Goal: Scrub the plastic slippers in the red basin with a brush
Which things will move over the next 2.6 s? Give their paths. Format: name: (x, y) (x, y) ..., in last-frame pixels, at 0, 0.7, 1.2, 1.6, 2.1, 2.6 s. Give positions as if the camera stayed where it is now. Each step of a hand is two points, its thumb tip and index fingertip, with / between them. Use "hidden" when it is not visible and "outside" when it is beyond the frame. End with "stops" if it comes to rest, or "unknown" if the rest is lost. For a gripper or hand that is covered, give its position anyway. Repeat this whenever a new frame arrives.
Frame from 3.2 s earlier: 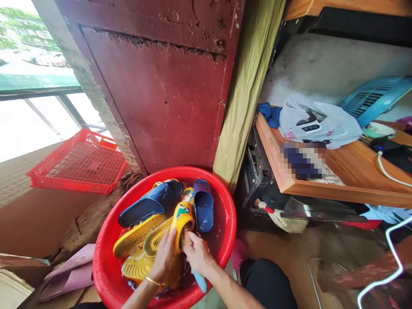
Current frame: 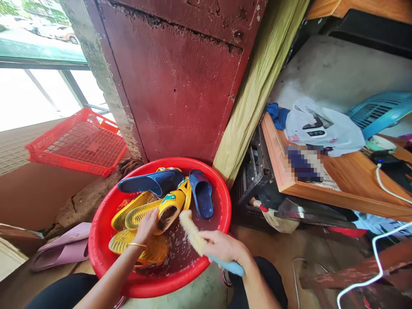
scrub brush with light blue handle: (207, 246) (198, 217) (178, 217) (193, 207) (200, 217) (199, 205)
yellow slipper with green cartoon: (167, 212) (170, 213) (161, 224) (160, 220) (181, 215) (173, 204)
left hand: (160, 207)/(161, 208) (168, 215)/(170, 211) (156, 223)/(160, 213) (151, 225)/(155, 213) (175, 237)/(174, 211) (177, 221)/(167, 195)
right hand: (201, 251)/(193, 251) (195, 225)/(192, 209) (185, 226)/(176, 214) (194, 219)/(190, 204) (198, 205)/(193, 203) (194, 206)/(196, 195)

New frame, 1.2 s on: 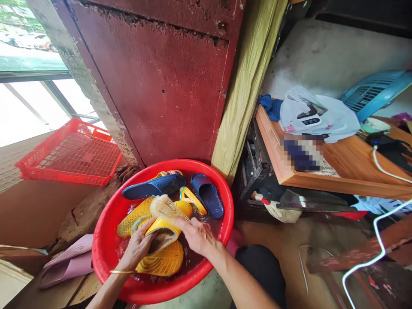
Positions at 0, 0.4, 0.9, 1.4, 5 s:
scrub brush with light blue handle: (180, 220) (195, 208) (202, 217) (200, 205) (193, 231)
yellow slipper with green cartoon: (164, 228) (163, 224) (182, 218) (173, 208) (155, 215)
left hand: (159, 229)/(161, 218) (153, 231)/(157, 218) (178, 240)/(175, 215) (179, 224)/(167, 200) (152, 201)/(157, 199)
right hand: (188, 228)/(178, 217) (197, 220)/(191, 206) (199, 206)/(193, 204) (195, 208)/(196, 196) (168, 241)/(170, 230)

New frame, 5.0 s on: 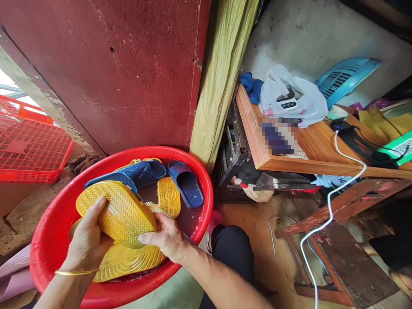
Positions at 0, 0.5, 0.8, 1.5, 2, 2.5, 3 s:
yellow slipper with green cartoon: (117, 213) (120, 215) (129, 218) (134, 220) (130, 216) (121, 211) (119, 216)
right hand: (132, 242)/(138, 227) (137, 244)/(140, 238) (140, 237)/(142, 224) (135, 232)/(134, 218) (137, 227)/(138, 219) (173, 229)/(168, 214) unknown

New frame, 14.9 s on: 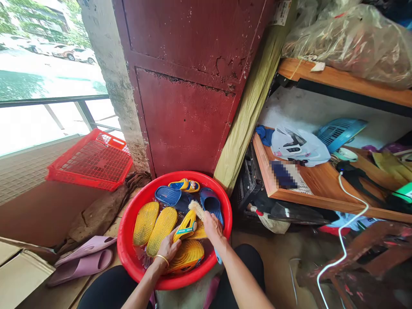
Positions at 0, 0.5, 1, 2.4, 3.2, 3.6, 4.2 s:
scrub brush with light blue handle: (206, 225) (206, 232) (212, 229) (222, 225) (193, 248) (199, 243) (193, 266)
yellow two-strap slipper with teal insole: (185, 227) (183, 226) (176, 232) hidden (166, 233) (167, 234) (169, 231)
left hand: (179, 242)/(184, 231) (175, 236)/(175, 230) (173, 235)/(169, 237) unknown
right hand: (206, 220)/(201, 217) (205, 223)/(202, 221) (210, 219)/(209, 220) (223, 213)/(217, 217) (190, 240)/(188, 237) (196, 236)/(194, 236) (192, 250)/(190, 251)

